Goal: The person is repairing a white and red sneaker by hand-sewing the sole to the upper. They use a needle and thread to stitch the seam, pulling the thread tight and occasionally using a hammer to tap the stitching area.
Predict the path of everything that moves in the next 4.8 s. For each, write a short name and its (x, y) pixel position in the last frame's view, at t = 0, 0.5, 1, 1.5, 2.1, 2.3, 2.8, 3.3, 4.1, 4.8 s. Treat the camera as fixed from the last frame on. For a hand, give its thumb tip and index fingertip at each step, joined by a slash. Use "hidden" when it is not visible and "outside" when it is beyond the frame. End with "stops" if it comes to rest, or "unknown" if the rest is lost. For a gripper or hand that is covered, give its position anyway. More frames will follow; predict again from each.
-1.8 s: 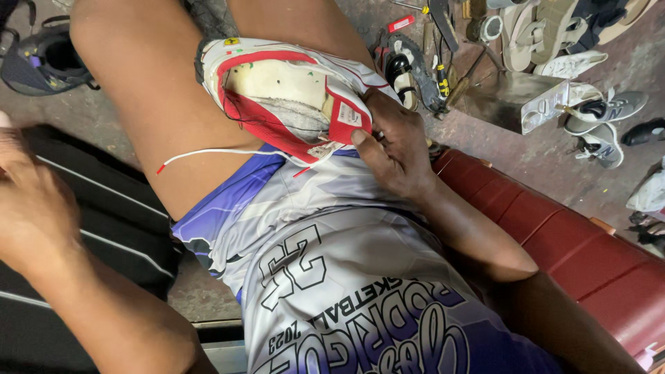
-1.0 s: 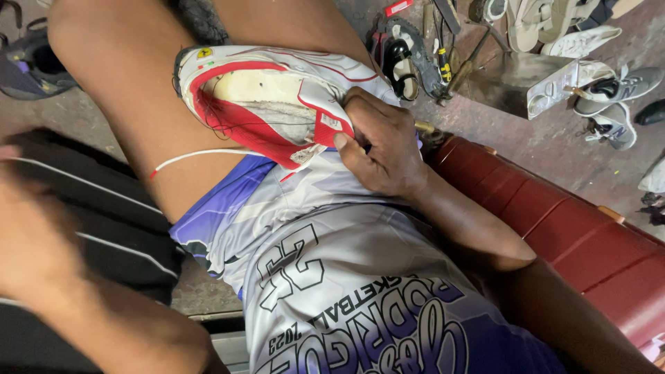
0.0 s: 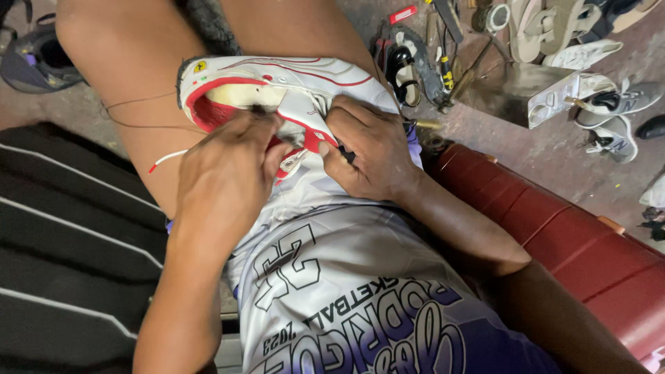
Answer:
white and red sneaker: (291, 99) (300, 103) (303, 100) (280, 112) (281, 111) (286, 111) (284, 112) (277, 109) (285, 107) (284, 105)
brass-handled stitching awl: (426, 125) (426, 125) (426, 125) (413, 108) (392, 127) (392, 128) (374, 131) (364, 127) (371, 125) (378, 131)
dark sewing thread: (135, 112) (161, 124) (165, 126) (376, 78) stops
left hand: (274, 145)/(264, 127) (232, 153)/(236, 148) (280, 145)/(278, 135) (278, 164)/(287, 150) (285, 142)/(296, 129) (281, 139)/(291, 126) (278, 134)/(289, 122) (278, 133)/(290, 124) (278, 127)/(290, 119) (270, 121)/(282, 115)
right hand: (326, 147)/(339, 138) (325, 152)/(336, 139) (326, 162)/(328, 145) (403, 120)/(403, 102) (411, 122)/(404, 113) (413, 120)/(404, 112) (399, 129)/(389, 121) (390, 125)/(380, 115) (396, 133)/(386, 118) (385, 133)/(393, 124)

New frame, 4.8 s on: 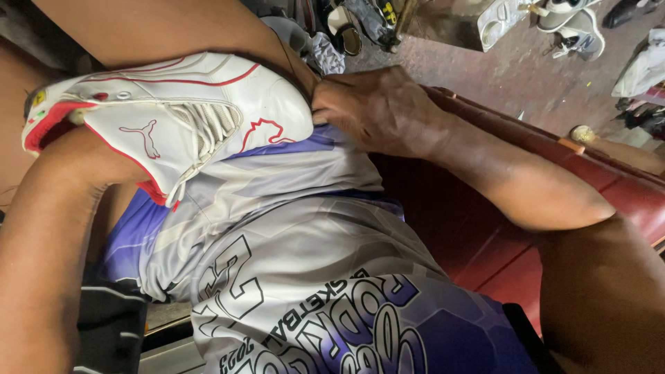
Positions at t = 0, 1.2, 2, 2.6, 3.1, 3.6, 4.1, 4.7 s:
white and red sneaker: (175, 116) (134, 125) (134, 125) (134, 125) (134, 125) (134, 125) (176, 127) (168, 122)
brass-handled stitching awl: (317, 112) hidden hidden hidden hidden hidden hidden (332, 126)
dark sewing thread: (289, 62) (313, 79) (297, 103) (309, 97) (309, 121) (296, 64) (160, 118) (49, 162)
left hand: (178, 131)/(195, 118) (168, 168)/(152, 141) (278, 121)/(283, 38) (340, 166)/(306, 20) (327, 145)/outside (85, 124)/(90, 119) (111, 142)/(114, 154) (20, 169)/outside
right hand: (315, 121)/(324, 107) (377, 127)/(428, 102) (332, 139)/(335, 136) (402, 8)/(407, 11) (419, 59)/(386, 23) (370, 100)/(348, 61) (306, 143)/(317, 88) (288, 148)/(298, 95)

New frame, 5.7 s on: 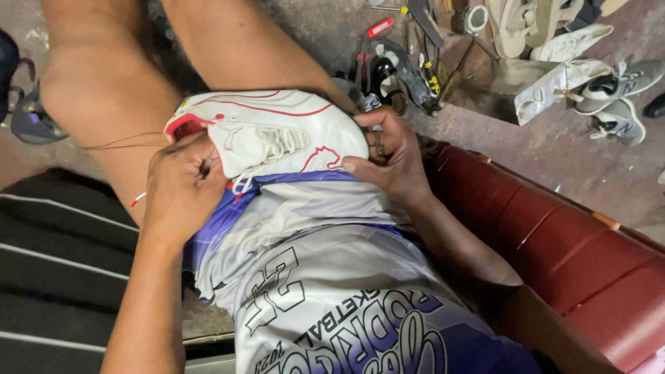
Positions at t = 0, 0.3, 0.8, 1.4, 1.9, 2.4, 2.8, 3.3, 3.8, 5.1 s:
white and red sneaker: (270, 135) (264, 138) (254, 136) (260, 139) (260, 145) (253, 144) (249, 149) (230, 182) (211, 181) (227, 141)
brass-handled stitching awl: (378, 149) (374, 152) (380, 149) (366, 147) (378, 160) (371, 151) (365, 142) (368, 213) (280, 255) (334, 197)
dark sewing thread: (125, 141) (113, 149) (109, 144) (115, 149) (119, 153) (106, 145) (331, 115) (328, 121) (312, 104) (312, 104)
left hand: (222, 162)/(220, 159) (236, 154)/(228, 159) (232, 147)/(230, 147) (246, 158)/(246, 149) (251, 168)/(247, 150) (235, 161)/(233, 145) (187, 181)/(161, 140) (290, 269)/(267, 215) (268, 292)/(224, 241) (327, 216)/(317, 173)
right hand: (345, 162)/(354, 122) (341, 177)/(345, 119) (347, 187)/(353, 102) (324, 169)/(338, 126) (352, 174)/(356, 145) (353, 148)/(359, 160) (360, 135)/(364, 153) (372, 189)/(338, 212) (315, 252)/(284, 250) (347, 193)/(331, 190)

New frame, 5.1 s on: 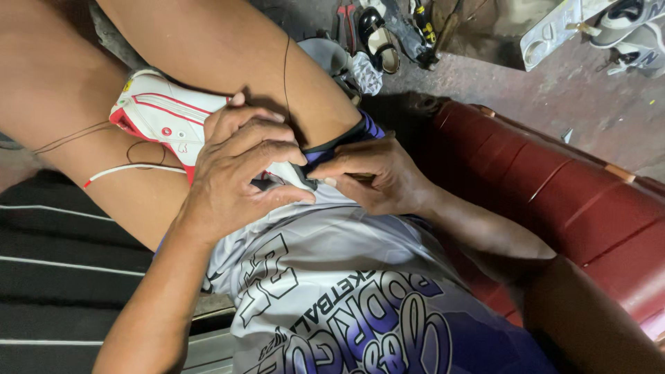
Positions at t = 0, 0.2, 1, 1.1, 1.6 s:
white and red sneaker: (197, 125) (194, 120) (212, 133) (215, 134) (223, 125)
brass-handled stitching awl: (320, 180) (314, 167) (327, 161) (328, 163) (326, 170)
left hand: (312, 202)/(298, 156) (314, 196)/(302, 147) (206, 173)/(193, 136) (208, 186)/(213, 133) (297, 178)/(290, 154)
right hand: (334, 175)/(316, 173) (333, 173)/(315, 166) (359, 167)/(330, 157) (358, 167)/(329, 158) (347, 182)/(328, 162)

